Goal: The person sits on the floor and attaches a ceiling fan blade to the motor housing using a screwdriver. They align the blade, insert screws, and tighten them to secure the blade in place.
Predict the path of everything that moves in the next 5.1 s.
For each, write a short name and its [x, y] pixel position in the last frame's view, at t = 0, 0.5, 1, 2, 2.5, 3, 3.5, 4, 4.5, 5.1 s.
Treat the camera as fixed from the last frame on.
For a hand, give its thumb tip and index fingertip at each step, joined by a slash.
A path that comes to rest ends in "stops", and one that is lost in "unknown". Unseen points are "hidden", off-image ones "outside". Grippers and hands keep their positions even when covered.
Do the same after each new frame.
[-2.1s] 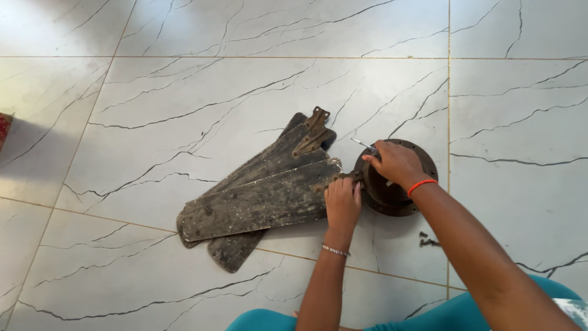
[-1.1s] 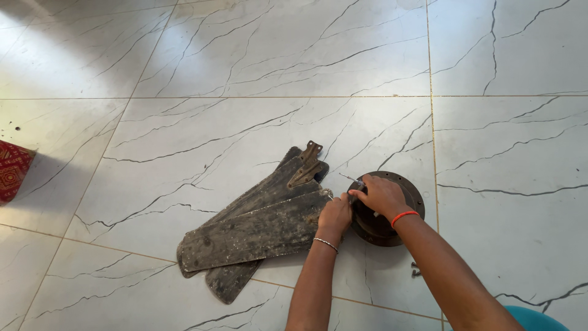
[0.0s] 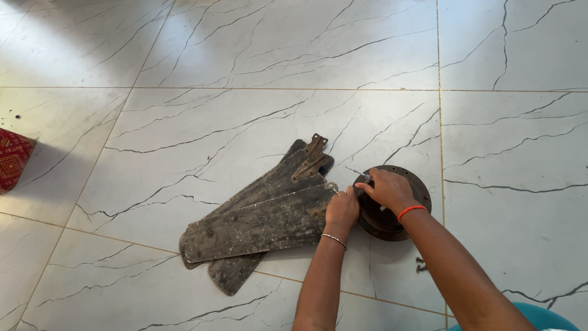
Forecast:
small screwdriver: [364, 176] [363, 175] [364, 178] [364, 177] [365, 177] [366, 177] [366, 177] [366, 177] [365, 175] [380, 180]
left hand: [356, 197]/[349, 195] [357, 198]/[350, 195] [357, 199]/[349, 198] [356, 198]/[349, 198] [357, 199]/[350, 197] [358, 199]/[350, 197] [360, 201]/[350, 198] [359, 199]/[350, 198] [354, 195]/[347, 195] [359, 209]/[354, 210]
right hand: [358, 185]/[373, 176] [358, 185]/[372, 176] [357, 186]/[371, 177] [358, 185]/[373, 177] [359, 185]/[374, 180] [359, 185]/[374, 178] [360, 185]/[374, 179] [360, 184]/[374, 178] [360, 183]/[375, 177] [379, 182]/[382, 181]

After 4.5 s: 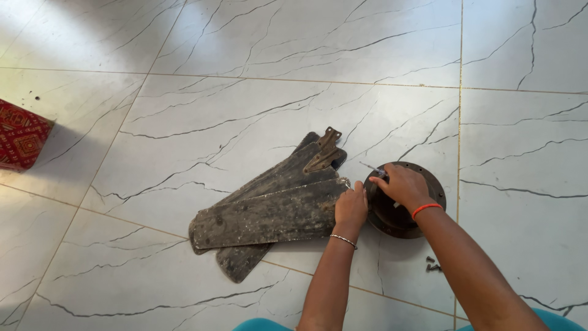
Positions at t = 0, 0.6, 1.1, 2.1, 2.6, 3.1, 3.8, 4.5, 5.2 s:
dusty fan blade with metal bracket: [271, 217] [274, 225] [274, 225] [274, 225] [268, 227] [261, 219] [259, 212] stops
round brown fan motor housing: [404, 200] [404, 198] [405, 201] [405, 201] [405, 201] [405, 201] [405, 201] [402, 195] [390, 190]
small screwdriver: [379, 171] [394, 176] [417, 216] [391, 239] [363, 227] [357, 207] [386, 218] [442, 205] [430, 202]
small dark screw: hidden [366, 199] [410, 233] hidden hidden hidden hidden [418, 269] [418, 269]
left hand: [366, 191]/[359, 191] [370, 205]/[365, 206] [412, 236]/[407, 234] [370, 229]/[370, 232] [330, 225]/[326, 227] [323, 215]/[317, 218] [321, 204]/[323, 204] [371, 209]/[365, 203] [355, 211]/[343, 203]
right hand: [372, 179]/[388, 174] [393, 178]/[396, 177] [416, 223]/[425, 226] [387, 247]/[391, 241] [358, 237]/[367, 225] [347, 211]/[353, 201] [379, 221]/[381, 217] [431, 207]/[436, 200] [419, 201]/[421, 197]

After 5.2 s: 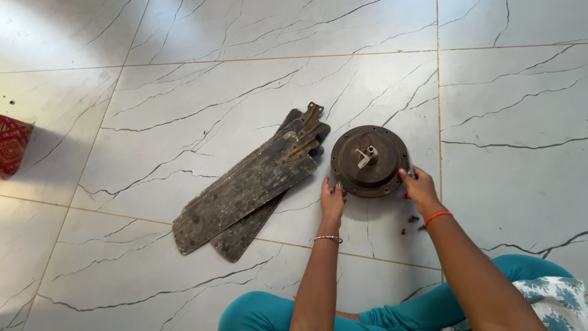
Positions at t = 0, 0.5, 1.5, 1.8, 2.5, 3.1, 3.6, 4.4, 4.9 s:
small screwdriver: [411, 170] [409, 179] [409, 193] [418, 178] [417, 189] [414, 187] [413, 195] [360, 186] [348, 167]
left hand: [339, 186]/[328, 179] [353, 196]/[333, 181] [363, 193]/[327, 184] [377, 202]/[345, 193] [377, 199]/[342, 182] [368, 194]/[343, 179] [362, 199]/[339, 182] [307, 187]/[307, 187] [303, 189]/[304, 191]
right hand: [400, 170]/[403, 167] [397, 178]/[399, 184] [397, 187]/[401, 191] [404, 177]/[406, 178] [405, 186]/[407, 193] [402, 185]/[405, 196] [404, 189]/[403, 203] [348, 191]/[351, 199] [336, 169]/[337, 171]

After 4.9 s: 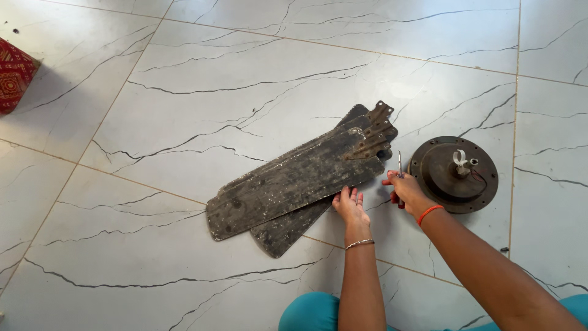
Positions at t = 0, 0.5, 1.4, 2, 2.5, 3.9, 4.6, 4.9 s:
dusty fan blade with metal bracket: [294, 184] [297, 186] [297, 189] [306, 201] [292, 202] [299, 191] [303, 186] [303, 184]
small screwdriver: [401, 173] [398, 172] [401, 177] [420, 182] [433, 204] [452, 236] [479, 168] [462, 150]
left hand: [345, 188]/[341, 191] [341, 188]/[342, 190] [347, 191]/[340, 190] [359, 193]/[348, 199] [355, 199]/[344, 204] [347, 200]/[334, 201] stops
right hand: [389, 173]/[387, 176] [386, 172]/[386, 170] [385, 179]/[390, 177] [403, 182]/[406, 182] [423, 207]/[422, 207] [448, 245]/[454, 243] [469, 165]/[471, 163] [444, 155]/[453, 156]

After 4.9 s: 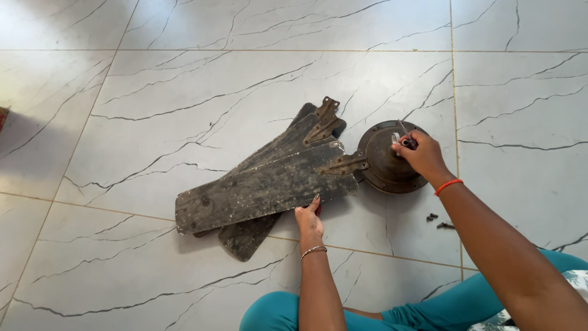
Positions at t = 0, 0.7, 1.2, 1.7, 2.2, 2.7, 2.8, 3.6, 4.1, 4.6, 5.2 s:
round brown fan motor housing: [394, 156] [395, 157] [398, 161] [403, 162] stops
small screwdriver: [409, 138] [407, 144] [409, 146] [460, 175] [437, 197] [436, 198] [437, 198] [443, 190] [440, 194] [438, 199] [436, 200]
right hand: [394, 145]/[403, 145] [397, 146]/[408, 149] [398, 151]/[411, 153] [446, 166]/[447, 178] [437, 171]/[433, 186] stops

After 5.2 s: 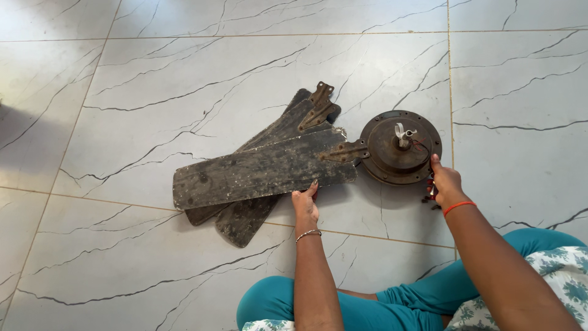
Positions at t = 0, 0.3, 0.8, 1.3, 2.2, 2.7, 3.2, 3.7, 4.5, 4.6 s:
small screwdriver: [432, 182] [461, 162] [378, 208] [379, 146] [375, 130] [375, 133] [372, 133] stops
right hand: [434, 155]/[430, 171] [447, 162]/[448, 162] [379, 214]/[376, 212] [368, 157]/[372, 158] [368, 139]/[369, 135] [369, 140]/[369, 136] [368, 140]/[369, 137] [366, 141]/[367, 138] stops

